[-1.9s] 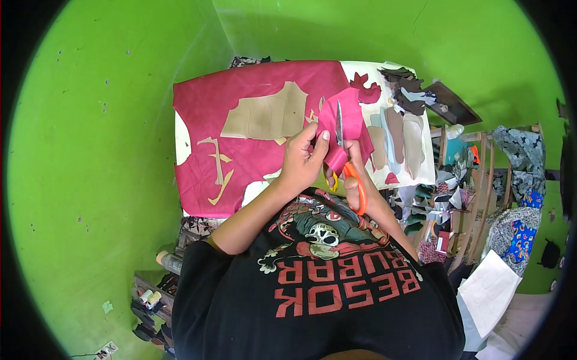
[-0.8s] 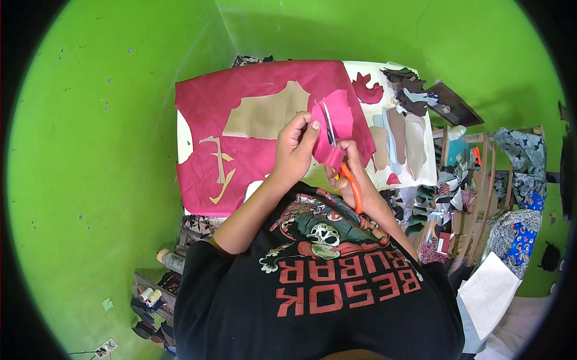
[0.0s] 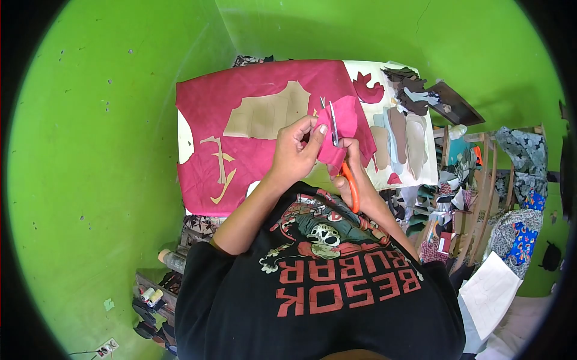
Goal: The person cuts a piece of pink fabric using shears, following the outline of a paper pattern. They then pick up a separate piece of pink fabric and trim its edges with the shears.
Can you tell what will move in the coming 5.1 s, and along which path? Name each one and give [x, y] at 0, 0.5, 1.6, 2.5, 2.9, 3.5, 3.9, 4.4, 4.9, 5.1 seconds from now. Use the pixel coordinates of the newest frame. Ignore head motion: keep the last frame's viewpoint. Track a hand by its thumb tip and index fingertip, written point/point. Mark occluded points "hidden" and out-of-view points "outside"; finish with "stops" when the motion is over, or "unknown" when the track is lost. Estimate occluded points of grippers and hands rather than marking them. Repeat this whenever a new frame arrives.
shears with orange and yellow handles: [339, 155] [342, 153] [342, 152] [341, 151] [344, 151] [345, 148] [354, 145] [361, 141] [349, 150] [334, 155]
small pink fabric piece: [334, 129] [336, 127] [341, 137] [341, 142] [345, 147] [345, 149] [350, 148] [320, 136] [307, 123] [308, 123]
left hand: [325, 127]/[327, 130] [330, 134]/[332, 140] [331, 131]/[332, 148] [331, 132]/[329, 149] [335, 136]/[331, 155] [337, 143]/[331, 160] [335, 145]/[340, 157] [305, 118]/[307, 114] [302, 111]/[306, 110] [307, 113]/[309, 120]
right hand: [334, 177]/[338, 146] [353, 178]/[336, 142] [345, 173]/[333, 153] [333, 169]/[330, 154] [341, 169]/[339, 150] [348, 165]/[340, 142] [366, 155]/[341, 143] [372, 152]/[348, 141] [341, 157]/[347, 150] [324, 170]/[334, 153]

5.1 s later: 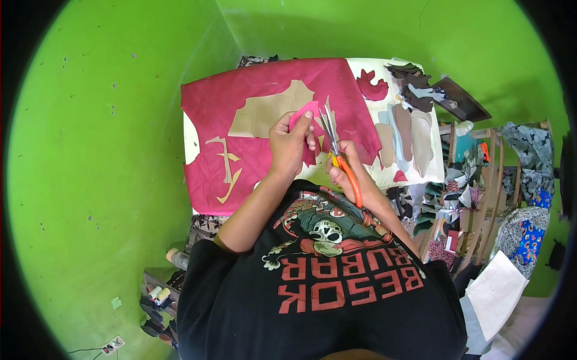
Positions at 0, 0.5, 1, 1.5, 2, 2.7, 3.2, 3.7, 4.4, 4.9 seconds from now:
left hand: [307, 112]/[309, 119] [313, 115]/[311, 124] [313, 115]/[312, 126] [315, 117]/[314, 128] [317, 121]/[314, 130] [310, 118]/[306, 127] [313, 120]/[308, 130] stops
right hand: [325, 169]/[335, 151] [326, 162]/[333, 146] [321, 164]/[331, 147] [320, 160]/[333, 148] [324, 159]/[337, 143] [318, 172]/[334, 145] [317, 169]/[334, 142] [316, 169]/[335, 141] [331, 159]/[331, 147] [325, 161]/[332, 146]

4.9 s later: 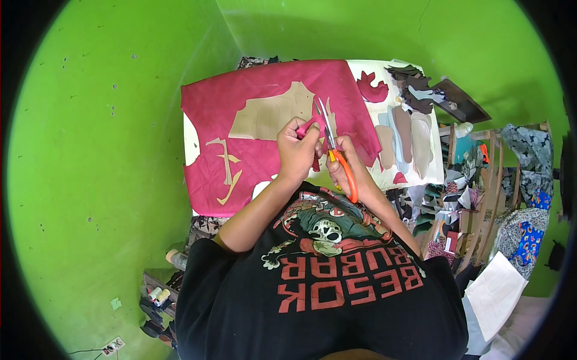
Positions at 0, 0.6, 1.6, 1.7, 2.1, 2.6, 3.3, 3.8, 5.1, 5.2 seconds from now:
shears with orange and yellow handles: [333, 149] [333, 149] [351, 154] [352, 154] [354, 155] [352, 160] [345, 169] [343, 188] [367, 167] [364, 168]
small pink fabric piece: [309, 126] [310, 128] [318, 132] [319, 132] [321, 133] [320, 139] [307, 160] [315, 158] [342, 155] [338, 157]
left hand: [317, 123]/[313, 132] [318, 124]/[313, 134] [327, 132]/[319, 137] [326, 133]/[319, 138] [329, 133]/[319, 140] [330, 141]/[328, 144] [312, 158]/[315, 158] [321, 159]/[323, 161] [352, 154]/[350, 157] [348, 155]/[347, 158]
right hand: [326, 164]/[333, 149] [322, 162]/[333, 148] [349, 165]/[350, 154] [352, 164]/[350, 155] [355, 168]/[354, 157] [348, 177]/[352, 159] [347, 177]/[342, 170] [343, 200]/[342, 187] [369, 177]/[361, 165] [365, 177]/[359, 167]

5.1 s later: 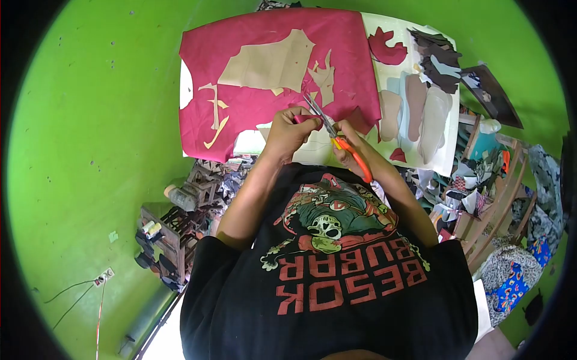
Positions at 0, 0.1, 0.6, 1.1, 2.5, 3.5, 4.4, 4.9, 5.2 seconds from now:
shears with orange and yellow handles: [334, 138] [332, 138] [327, 119] [312, 140] [311, 135] stops
small pink fabric piece: [307, 119] [303, 120] [286, 122] [265, 101] [331, 114] [388, 50] stops
large tan fabric piece: [270, 65] [270, 65] [270, 65] [270, 65] [270, 65] [270, 65] [270, 65] [268, 60] [253, 61]
jagged tan fabric scrap: [324, 80] [324, 80] [324, 80] [324, 80] [324, 80] [324, 80] [314, 72] [336, 109] [342, 100]
left hand: [320, 120]/[317, 122] [315, 120]/[313, 123] [288, 98]/[293, 100] [237, 72]/[247, 70] [314, 100]/[315, 98] [288, 112]/[291, 110] [252, 83]/[258, 86] [252, 73]/[254, 77] [236, 69]/[239, 69]
right hand: [331, 151]/[333, 134] [328, 150]/[329, 135] [307, 126]/[322, 122] [307, 147]/[309, 134] [338, 121]/[333, 115] [394, 63]/[406, 60] [308, 76]/[322, 67] [332, 110]/[335, 105] [342, 100]/[344, 93]

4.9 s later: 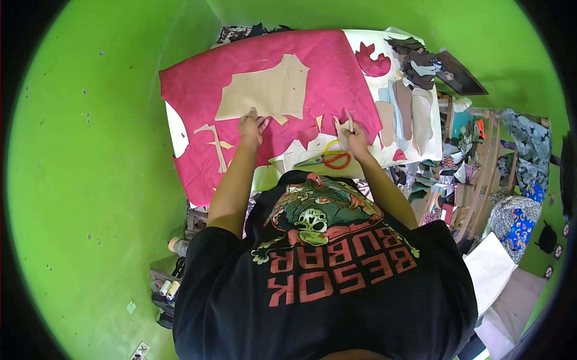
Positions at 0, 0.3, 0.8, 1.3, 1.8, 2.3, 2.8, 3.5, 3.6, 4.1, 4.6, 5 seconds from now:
large tan fabric piece: [265, 91] [257, 94] [262, 94] [255, 83] [238, 85] [233, 93] [231, 92] [227, 98] [228, 98] [248, 119] stops
jagged tan fabric scrap: [343, 129] [349, 120] [345, 114] [337, 104] [287, 113] [290, 135] [308, 90] [270, 154] stops
left hand: [253, 107]/[254, 110] [242, 105]/[244, 105] [257, 108]/[260, 108] [243, 97]/[252, 92] [228, 97]/[241, 90] [228, 106]/[239, 102] [217, 105]/[231, 98] [220, 109]/[238, 102] [226, 111]/[245, 104] [256, 139]/[269, 142] [251, 139]/[253, 139] [250, 138]/[254, 140]
right hand: [340, 130]/[341, 125] [348, 119]/[347, 113] [339, 116]/[344, 108] [333, 108]/[333, 101] [287, 115]/[286, 100] [295, 140]/[291, 131] [312, 101]/[308, 86] [268, 141]/[264, 134] [280, 135]/[278, 127] [324, 165]/[325, 159] [323, 161]/[327, 150] [323, 160]/[328, 147]

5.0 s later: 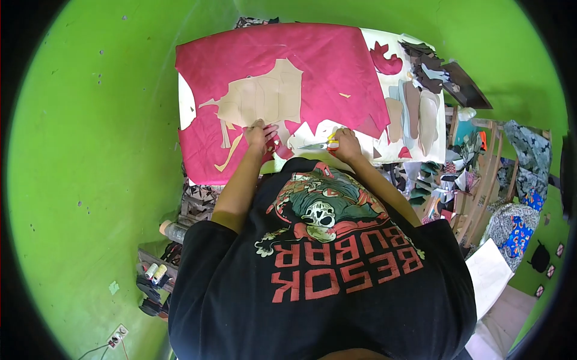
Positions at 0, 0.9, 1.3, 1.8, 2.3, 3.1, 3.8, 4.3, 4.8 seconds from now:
shears with orange and yellow handles: [326, 145] [329, 145] [346, 138] [351, 149] [343, 165] [327, 156] [326, 152] [327, 149] [327, 141]
large tan fabric piece: [263, 97] [265, 98] [267, 97] [278, 102] [281, 108] stops
left hand: [260, 118]/[264, 121] [264, 116]/[264, 121] [262, 110]/[263, 112] [286, 118]/[285, 120] [295, 123]/[293, 123] [305, 123]/[302, 124] [305, 121]/[304, 125] [305, 120]/[301, 125] [309, 123]/[309, 125]
right hand: [331, 147]/[337, 134] [333, 151]/[339, 139] [342, 151]/[345, 145] [351, 156]/[347, 160] [347, 178]/[343, 179] [324, 167]/[325, 168] [327, 160]/[322, 162] [327, 159]/[324, 159] [327, 149]/[325, 153]

